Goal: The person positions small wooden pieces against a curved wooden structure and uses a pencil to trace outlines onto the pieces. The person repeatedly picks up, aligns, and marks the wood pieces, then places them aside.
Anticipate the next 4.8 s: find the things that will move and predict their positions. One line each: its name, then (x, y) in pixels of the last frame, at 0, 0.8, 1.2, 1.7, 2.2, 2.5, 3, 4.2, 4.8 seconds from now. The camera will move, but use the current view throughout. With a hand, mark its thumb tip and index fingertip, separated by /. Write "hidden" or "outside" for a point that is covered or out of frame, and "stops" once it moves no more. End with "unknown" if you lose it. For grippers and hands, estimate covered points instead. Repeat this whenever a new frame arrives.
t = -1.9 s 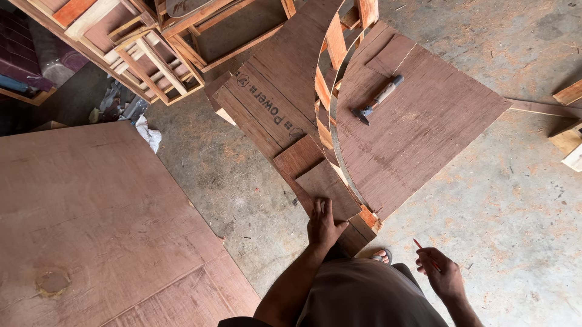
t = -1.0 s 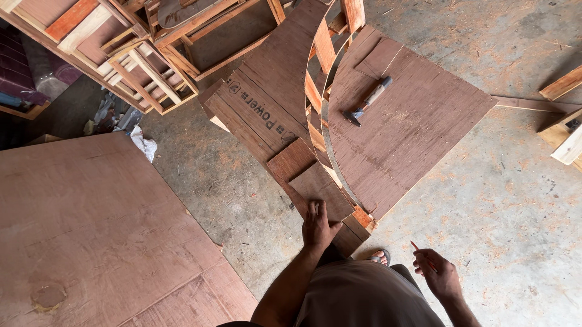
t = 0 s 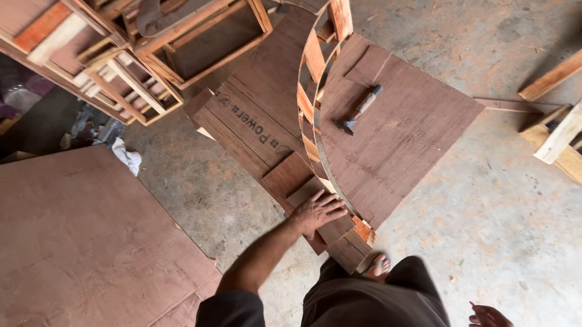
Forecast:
small plywood piece with a curved edge: (321, 211) (512, 197) outside outside outside outside outside outside outside
orange-red pencil: (476, 312) outside outside (575, 55) outside outside outside outside outside
left hand: (307, 240)/(342, 209) (532, 227)/(529, 170) outside outside outside outside outside outside outside
right hand: (470, 295)/(469, 299) outside outside outside outside outside outside outside outside

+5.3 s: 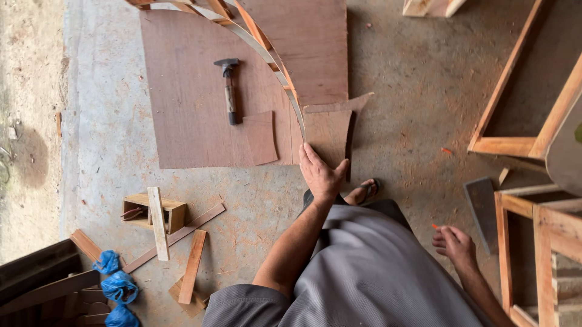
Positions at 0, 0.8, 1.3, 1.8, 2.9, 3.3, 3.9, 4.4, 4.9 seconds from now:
small plywood piece with a curved edge: (326, 141) (327, 141) (328, 142) (327, 143) (328, 148) (329, 144) (340, 149) (333, 146) (332, 144)
orange-red pencil: (437, 229) (443, 232) (445, 234) (444, 214) (341, 107) (343, 107) (356, 107) (347, 106) (347, 105)
left hand: (345, 162)/(304, 143) (347, 165)/(308, 142) (347, 165)/(310, 141) (345, 165)/(307, 141) (334, 177)/(321, 189) (333, 173)/(320, 186) (348, 172)/(332, 190) (336, 168)/(323, 187) (335, 167)/(322, 185)
right hand: (444, 226)/(437, 227) (450, 233)/(444, 234) (452, 234)/(444, 235) (448, 212)/(443, 214) (335, 114)/(337, 103) (336, 115)/(338, 104) (346, 115)/(350, 105) (337, 115)/(341, 105) (337, 114)/(340, 104)

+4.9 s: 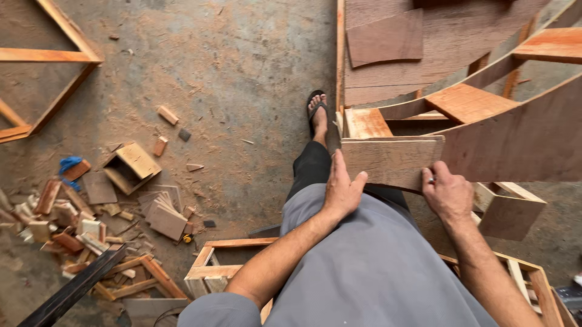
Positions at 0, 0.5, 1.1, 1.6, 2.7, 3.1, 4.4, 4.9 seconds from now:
orange-red pencil: (431, 182) (429, 181) (429, 179) (430, 181) (438, 172) stops
left hand: (363, 174)/(335, 150) (361, 174)/(334, 150) (362, 174)/(334, 151) (362, 175)/(334, 151) (344, 167)/(336, 152) (345, 166)/(338, 153) (345, 160)/(342, 150) (346, 160)/(343, 151)

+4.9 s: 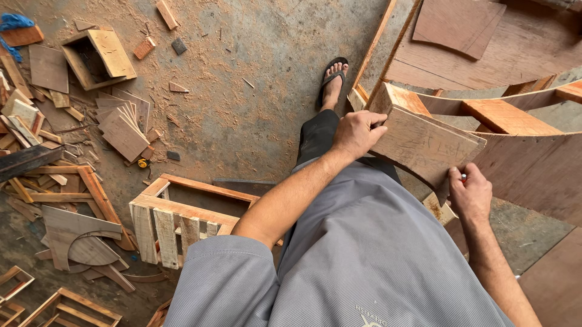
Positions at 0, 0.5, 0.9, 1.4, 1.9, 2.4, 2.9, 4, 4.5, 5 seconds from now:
orange-red pencil: (464, 178) (461, 178) (460, 177) (453, 185) (454, 184) (454, 182) (455, 181) (457, 178) (455, 175) (459, 169)

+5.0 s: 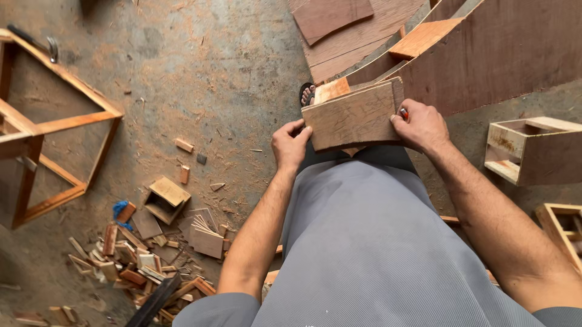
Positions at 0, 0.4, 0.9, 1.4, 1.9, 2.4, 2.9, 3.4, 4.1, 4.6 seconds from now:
orange-red pencil: (403, 114) (404, 113) (404, 112) (405, 114) (405, 113) (412, 117) (412, 122) (414, 126) stops

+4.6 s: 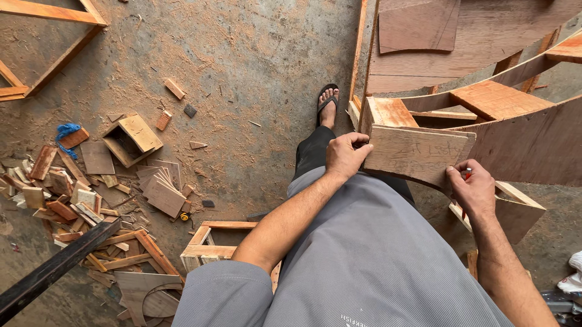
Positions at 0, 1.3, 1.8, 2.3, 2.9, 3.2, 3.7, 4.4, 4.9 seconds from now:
orange-red pencil: (467, 182) (462, 174) (467, 183) (467, 182) (467, 181) (468, 179) (468, 179) (466, 171) (460, 171)
left hand: (371, 146)/(367, 138) (371, 145)/(366, 137) (371, 145)/(364, 132) (372, 145)/(368, 136) (372, 145)/(368, 137) (372, 143)/(368, 137) (372, 140)/(369, 140) (381, 156)/(398, 148) (401, 177)/(432, 151)

